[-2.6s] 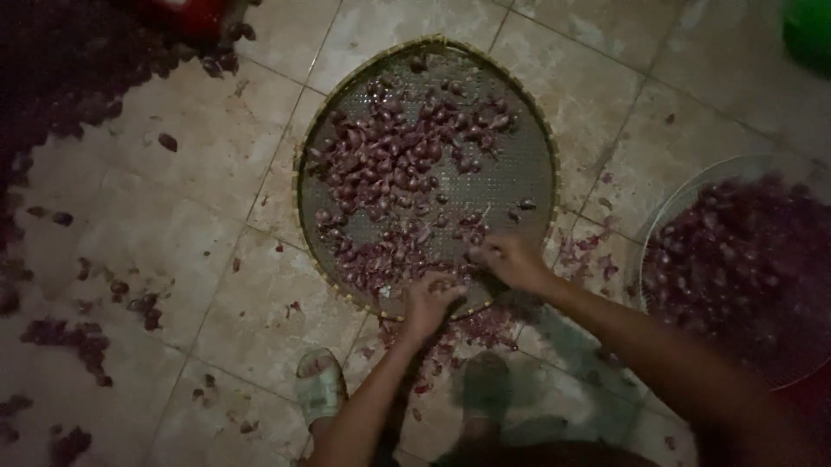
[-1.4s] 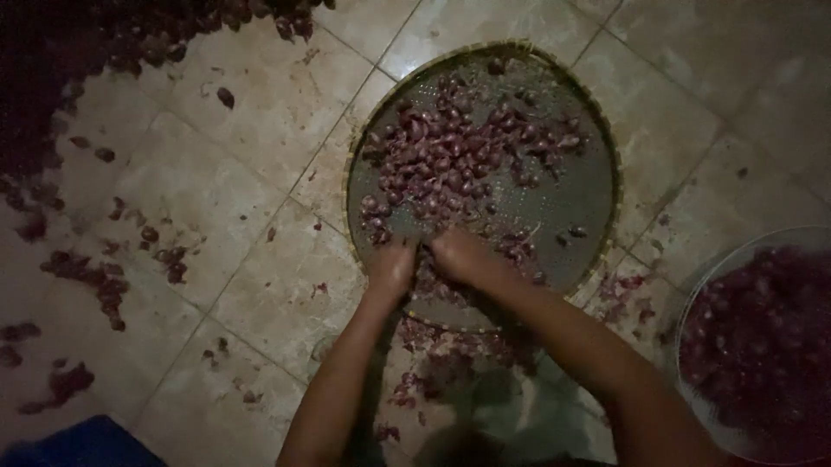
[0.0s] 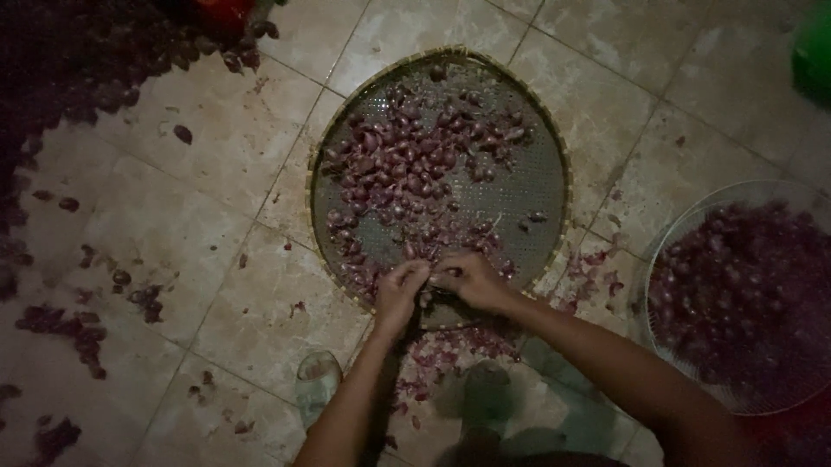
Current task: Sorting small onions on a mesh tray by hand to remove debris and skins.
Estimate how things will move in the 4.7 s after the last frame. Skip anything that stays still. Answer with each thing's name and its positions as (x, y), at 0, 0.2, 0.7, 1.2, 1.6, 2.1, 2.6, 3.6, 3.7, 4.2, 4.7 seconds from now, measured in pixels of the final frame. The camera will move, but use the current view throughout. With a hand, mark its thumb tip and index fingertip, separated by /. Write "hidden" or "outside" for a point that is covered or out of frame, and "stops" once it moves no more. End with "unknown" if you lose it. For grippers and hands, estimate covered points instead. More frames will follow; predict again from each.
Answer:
handful of small red onions: (438, 279) (438, 281) (440, 290) (446, 294) (443, 285) (468, 285) (471, 282) (474, 282) (476, 281) (453, 270) (459, 270)
left hand: (421, 268)/(425, 269) (423, 271)/(428, 275) (415, 261)/(418, 266) (438, 278)/(437, 288) (417, 265)/(413, 269) (383, 200)/(380, 194) (344, 201)/(346, 198) (380, 200)/(371, 191) (390, 218)/(390, 201) (441, 249)/(443, 244) (445, 247)/(440, 246)
right hand: (434, 279)/(436, 282) (436, 285)/(439, 292) (443, 301)/(444, 303) (443, 283)/(445, 279) (444, 291)/(446, 277) (447, 298)/(447, 285) (465, 278)/(460, 275) (466, 274)/(460, 278) (465, 275)/(460, 279) (453, 248)/(452, 236) (470, 252)/(468, 246)

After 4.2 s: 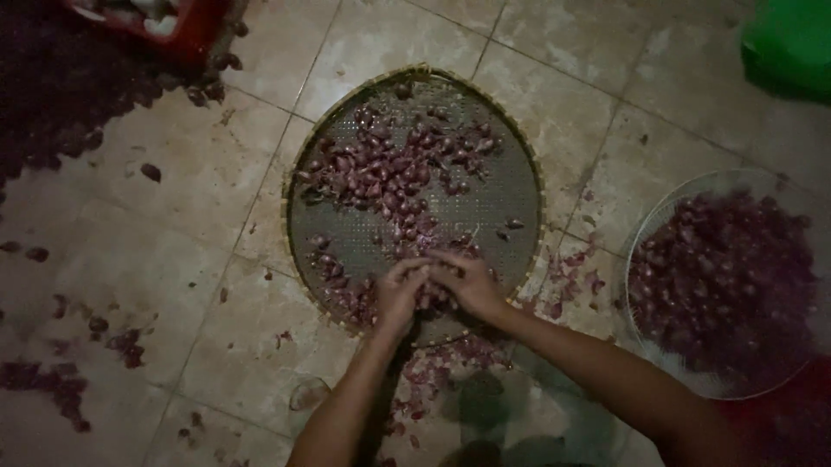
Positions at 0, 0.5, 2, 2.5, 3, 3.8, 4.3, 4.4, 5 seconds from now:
handful of small red onions: (436, 287) (442, 286) (478, 284) (482, 281) (469, 293) (474, 292) (464, 297) (461, 298) (470, 333)
left hand: (423, 267)/(425, 261) (427, 265)/(423, 264) (464, 269)/(461, 261) (478, 292)/(471, 253) (468, 305)/(463, 274) (425, 270)/(432, 282) (437, 280)/(436, 269) (433, 282)/(436, 279) (466, 307)/(468, 302)
right hand: (434, 266)/(432, 254) (451, 268)/(449, 261) (489, 260)/(474, 253) (478, 271)/(478, 253) (461, 278)/(458, 266) (465, 279)/(469, 268) (464, 298)/(466, 280) (462, 297)/(463, 279) (464, 315)/(462, 307)

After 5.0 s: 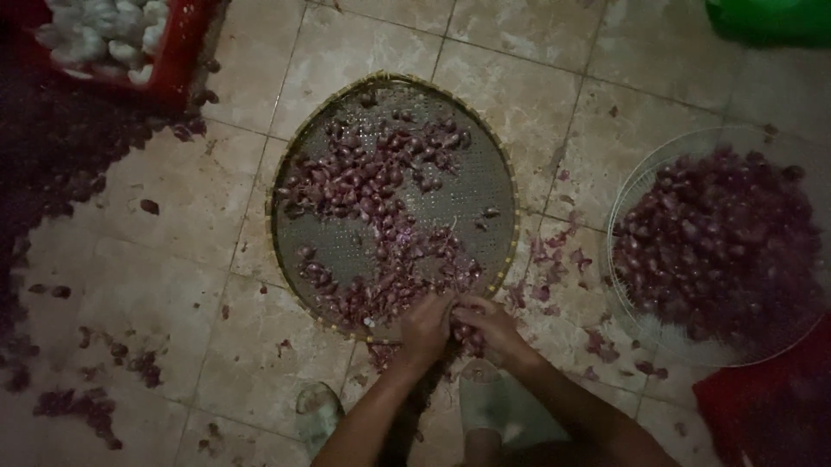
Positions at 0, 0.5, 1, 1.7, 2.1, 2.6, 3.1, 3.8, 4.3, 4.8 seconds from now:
handful of small red onions: (462, 328) (525, 343) (746, 264) hidden hidden hidden hidden hidden hidden hidden
handful of small red onions: hidden hidden hidden (357, 254) (347, 306) (438, 299) (423, 288) (427, 293) stops
left hand: (454, 303)/(455, 298) (460, 304)/(463, 305) (419, 294)/(420, 291) (367, 259)/(365, 246) (346, 283)/(352, 286) (440, 290)/(436, 291) (415, 286)/(415, 275) (432, 295)/(423, 270) (413, 288)/(423, 261) (419, 278)/(417, 269)
right hand: (457, 311)/(457, 303) (523, 323)/(519, 317) (733, 233)/(742, 207) (429, 269)/(427, 261) (408, 274)/(409, 268) (445, 283)/(445, 286) (425, 272)/(423, 274) (438, 302)/(439, 301) (451, 273)/(444, 267) (429, 276)/(424, 267)

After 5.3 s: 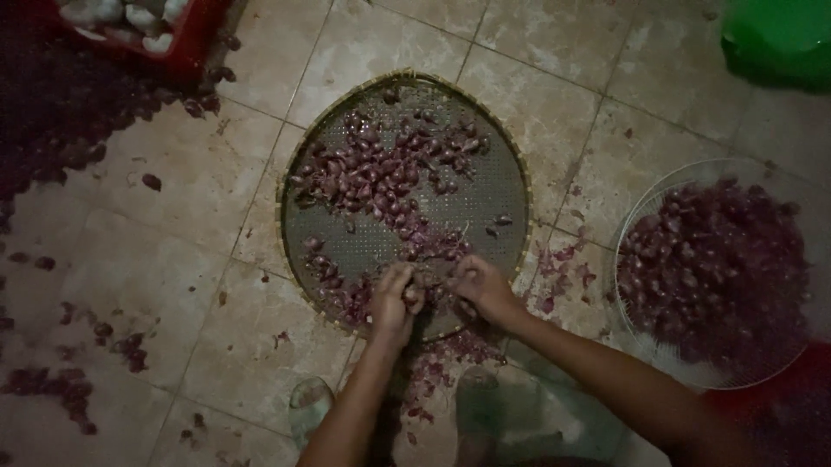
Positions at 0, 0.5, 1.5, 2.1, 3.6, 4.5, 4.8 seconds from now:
handful of small red onions: (423, 291) (431, 290) (432, 290) (402, 286) (330, 300) (425, 271) (433, 280)
left hand: (404, 268)/(414, 269) (408, 269)/(415, 273) (409, 276)/(414, 273) (396, 276)/(401, 272) (346, 274)/(343, 276) (427, 261)/(422, 250) (423, 264)/(428, 267)
right hand: (455, 285)/(456, 272) (427, 296)/(426, 279) (427, 289)/(436, 289) (456, 352)/(457, 358) (395, 290)/(405, 287) (431, 251)/(433, 255) (454, 262)/(448, 255)

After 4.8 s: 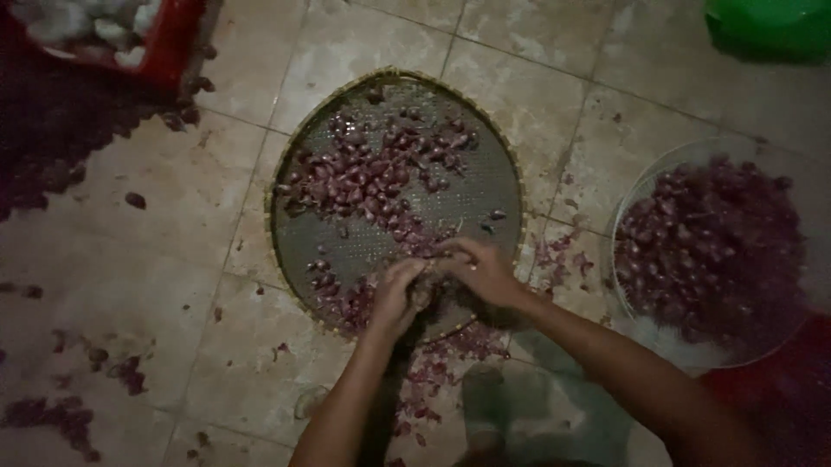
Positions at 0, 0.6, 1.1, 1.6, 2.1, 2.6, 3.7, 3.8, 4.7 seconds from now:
handful of small red onions: (427, 280) (439, 287) (460, 287) (474, 292) (509, 293) (501, 301) (486, 310) (483, 311) (746, 247)
left hand: (416, 264)/(421, 268) (438, 263)/(444, 258) (486, 302)/(463, 282) (478, 303)/(470, 286) (466, 288)/(464, 258) (466, 288)/(461, 266) (475, 301)/(476, 289) (474, 300)/(474, 293) (430, 286)/(418, 249)
right hand: (447, 261)/(441, 254) (483, 306)/(478, 298) (490, 286)/(481, 285) (482, 292)/(481, 289) (514, 266)/(506, 258) (497, 281)/(496, 278) (488, 289)/(484, 291) (489, 292)/(484, 291) (711, 217)/(717, 190)

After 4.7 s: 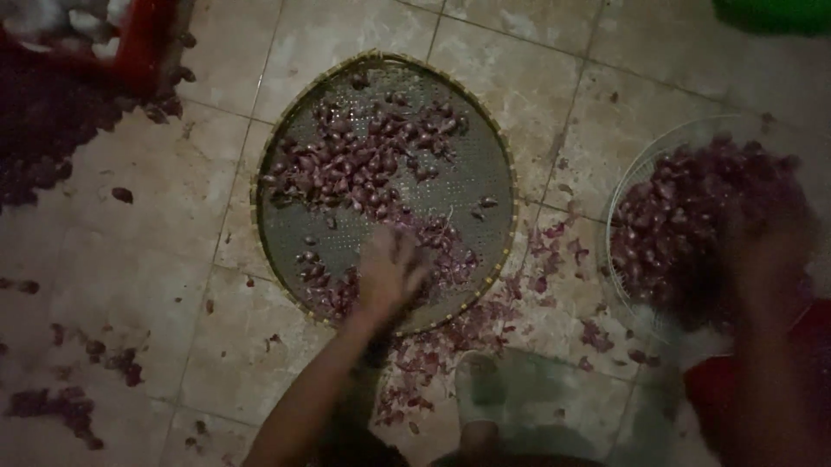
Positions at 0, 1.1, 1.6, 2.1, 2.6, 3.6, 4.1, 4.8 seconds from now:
handful of small red onions: hidden (340, 283) (334, 289) (391, 280) (402, 281) (426, 296) (458, 275) (427, 281)
left hand: (427, 275)/(414, 238) (367, 300)/(357, 294) (353, 281)/(349, 272) (393, 274)/(391, 258) (392, 282)/(391, 260) (417, 291)/(415, 280) (383, 296)/(381, 295) (381, 287)/(379, 282)
right hand: (722, 201)/(730, 172) (422, 266)/(418, 257) (431, 263)/(430, 255) (433, 256)/(428, 254) (405, 275)/(397, 267) (422, 289)/(423, 275) (444, 282)/(447, 277) (414, 267)/(414, 274)

